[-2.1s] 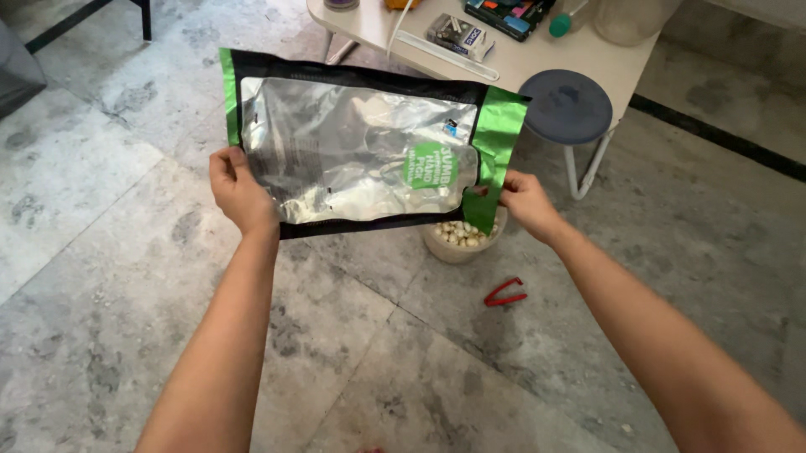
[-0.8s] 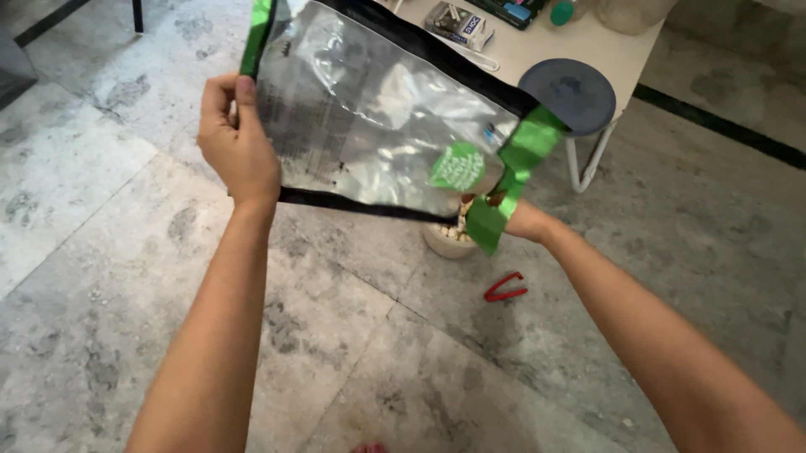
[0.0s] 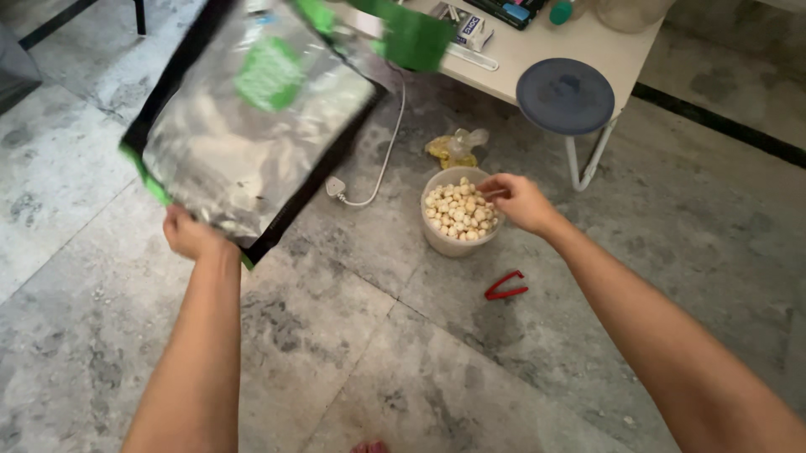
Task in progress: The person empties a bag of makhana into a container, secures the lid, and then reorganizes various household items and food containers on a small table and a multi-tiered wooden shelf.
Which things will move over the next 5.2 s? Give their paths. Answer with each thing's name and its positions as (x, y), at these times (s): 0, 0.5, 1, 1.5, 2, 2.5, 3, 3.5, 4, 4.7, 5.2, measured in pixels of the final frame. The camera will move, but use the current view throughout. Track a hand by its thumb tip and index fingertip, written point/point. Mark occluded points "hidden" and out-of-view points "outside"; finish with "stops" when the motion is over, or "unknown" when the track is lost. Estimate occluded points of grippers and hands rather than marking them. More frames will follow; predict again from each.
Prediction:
green and black makhana bag: (258, 126) (232, 210) (233, 231) stops
clear plastic makhana container: (460, 215) (460, 215) (460, 215) (469, 223) (478, 246) (473, 258) (477, 260) (475, 265) (460, 270) (473, 271) (476, 267)
round blue-grey lid: (565, 96) (565, 96) (565, 96) (565, 96) (570, 104) (478, 222) (478, 245) (477, 251) (461, 260) (476, 258) (476, 256)
left hand: (170, 207)/(182, 203) (192, 276)/(198, 283) (304, 180)/(274, 161) (439, 234)/(425, 203) (439, 240)/(425, 220) (420, 205)/(426, 210) (435, 236)/(434, 236) (434, 243)/(433, 243) (434, 240)/(411, 267) (436, 253)/(434, 248) (461, 306)/(468, 209)
right hand: (496, 203)/(479, 189) (470, 223)/(456, 215) (461, 231)/(454, 221) (477, 210)/(473, 194) (564, 153)/(567, 139) (511, 264)/(497, 249) (517, 226)/(520, 216) (516, 240)/(517, 233) (505, 223)/(500, 224) (505, 226)/(501, 213) (482, 307)/(483, 211)

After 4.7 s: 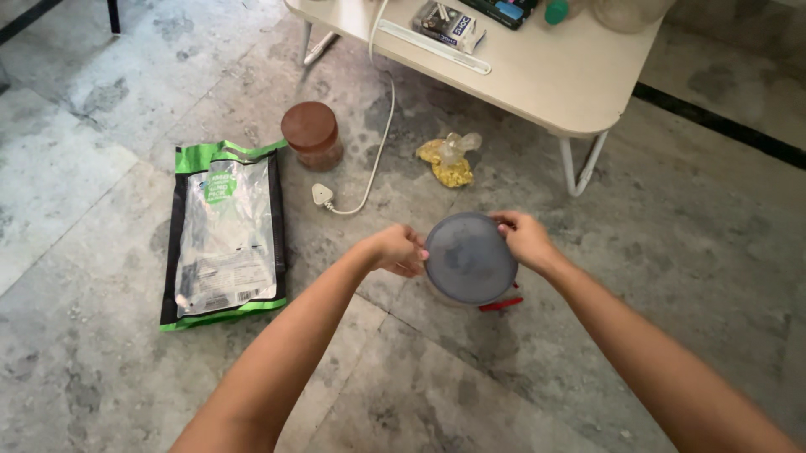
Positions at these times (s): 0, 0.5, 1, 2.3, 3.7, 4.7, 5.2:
clear plastic makhana container: (467, 271) (469, 269) (469, 269) (459, 258) (452, 10) hidden hidden
round blue-grey lid: (470, 258) (467, 260) (471, 257) (463, 238) outside hidden hidden
left hand: (429, 254)/(427, 247) (454, 311)/(460, 209) (454, 310)/(460, 208) (471, 293)/(472, 186) outside unknown
right hand: (500, 224)/(496, 210) (475, 312)/(475, 211) (472, 312)/(483, 214) (504, 235)/(503, 250) outside/(563, 17) unknown

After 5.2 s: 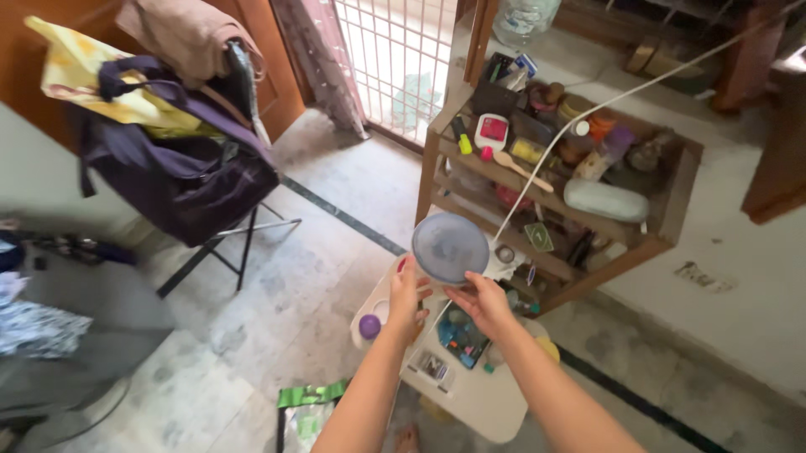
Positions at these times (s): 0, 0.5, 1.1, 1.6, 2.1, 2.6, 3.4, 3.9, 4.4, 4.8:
clear plastic makhana container: (447, 263) (453, 200) (461, 179) (455, 176) (463, 175) stops
round blue-grey lid: (450, 247) (461, 185) (465, 173) hidden hidden hidden hidden hidden hidden hidden
clear jar with brown lid: (351, 394) (351, 394) (351, 394) (351, 394) (351, 394) (351, 394) (351, 394) (344, 384) (316, 364) (370, 296)
left hand: (411, 265)/(415, 273) (448, 260)/(444, 254) (469, 258)/(473, 253) (465, 238)/(476, 233) (451, 296)/(465, 303) (394, 342)/(410, 340) (334, 391)/(329, 400) (334, 418)/(330, 422) (290, 379)/(320, 367) (339, 294)/(370, 287)
right hand: (469, 275)/(464, 277) (468, 207)/(466, 207) (479, 181)/(480, 185) (478, 164)/(480, 161) (438, 247)/(440, 242) (398, 310)/(399, 307) (339, 394)/(335, 372) (348, 399)/(333, 373) (322, 380)/(314, 332) (365, 309)/(373, 261)

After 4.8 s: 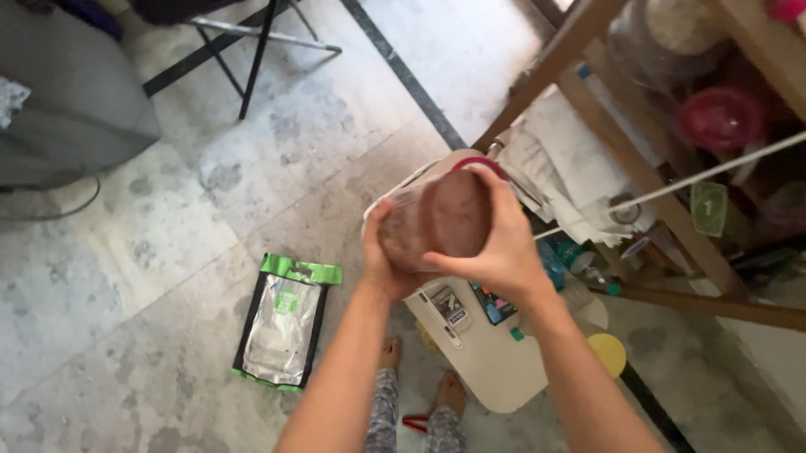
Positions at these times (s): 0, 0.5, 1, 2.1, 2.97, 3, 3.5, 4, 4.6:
clear jar with brown lid: (436, 221) (574, 243) (600, 252) (597, 205) (681, 99) (680, 100) (671, 92) (622, 55) (608, 66)
left hand: (381, 200)/(438, 201) (521, 209)/(565, 210) (523, 216)/(580, 231) (533, 225)/(552, 229) (577, 162)/(582, 168) (577, 163)/(582, 169) (554, 177)/(558, 184) (535, 172)/(540, 175) (469, 210)/(467, 205)
right hand: (427, 259)/(473, 165) (582, 277)/(642, 194) (629, 265)/(670, 219) (574, 213)/(680, 159) (658, 95)/(777, 63) (658, 95)/(778, 62) (646, 102)/(744, 65) (601, 67)/(691, 19) (489, 191)/(511, 173)

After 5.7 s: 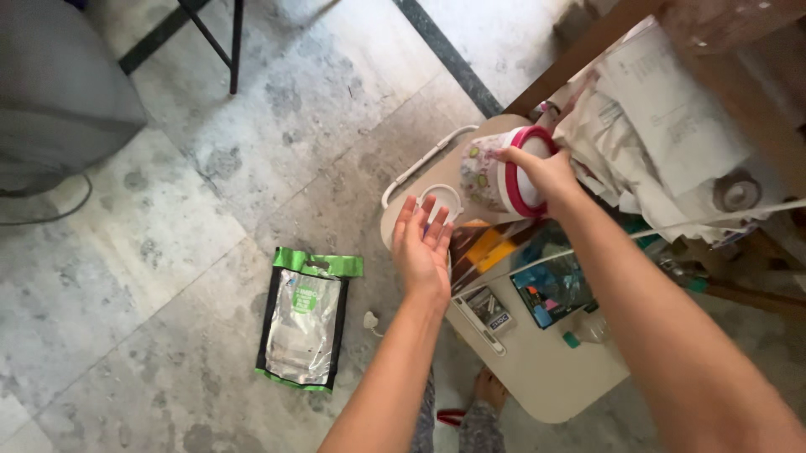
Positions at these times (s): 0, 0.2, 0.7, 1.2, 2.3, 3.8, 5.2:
clear jar with brown lid: (718, 19) (718, 19) (718, 19) (718, 19) (718, 19) (718, 19) (799, 22)
patterned jar with pink-rimmed white lid: (506, 172) (515, 159) (621, 297) (668, 318) (771, 294) (726, 193) (490, 167)
left hand: (418, 213)/(413, 197) (414, 210)/(418, 192) (521, 269)/(593, 233) (574, 312)/(623, 274) (625, 269)/(660, 259) (717, 193)/(638, 179) (487, 181)/(450, 183)
right hand: (499, 155)/(548, 145) (533, 146)/(553, 117) (670, 386)/(734, 160) (686, 383)/(777, 218) (771, 357)/outside outside/(712, 220) (769, 50)/outside

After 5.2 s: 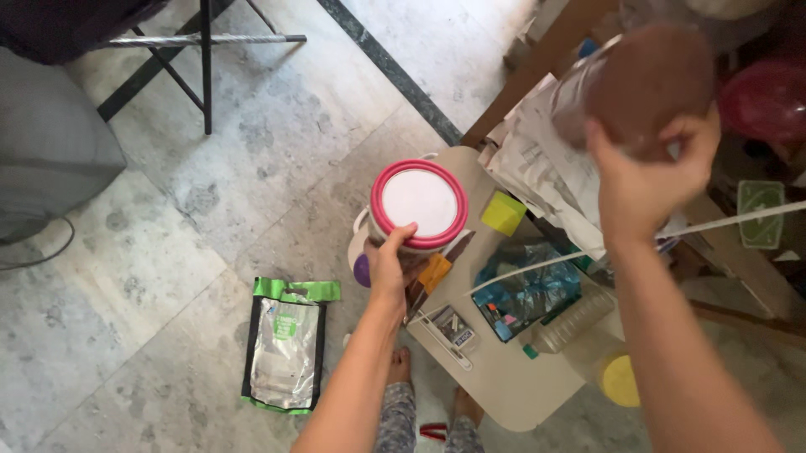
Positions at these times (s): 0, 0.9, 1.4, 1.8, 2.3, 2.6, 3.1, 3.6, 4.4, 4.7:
clear jar with brown lid: (636, 94) (429, 216) (455, 183) (470, 195) (521, 224) (537, 241) (521, 188) (460, 173) stops
patterned jar with pink-rimmed white lid: (417, 211) (416, 224) (416, 232) (406, 200) (447, 225) (501, 293) (474, 237) (444, 209) stops
left hand: (410, 227)/(389, 224) (406, 239)/(401, 218) (395, 222)/(409, 193) (397, 219)/(414, 192) (444, 232)/(461, 211) (465, 267)/(481, 235) (451, 215)/(447, 180) (420, 166)/(432, 166) (409, 209)/(420, 205) (513, 346)/(508, 313)
right hand: (594, 130)/(667, 113) (465, 299)/(567, 176) (511, 208)/(499, 183) (504, 220)/(490, 197) (561, 258)/(545, 236) (671, 255)/(677, 198) (580, 232)/(560, 182) (493, 153)/(479, 158) (532, 251)/(521, 239) (527, 356)/(556, 331)

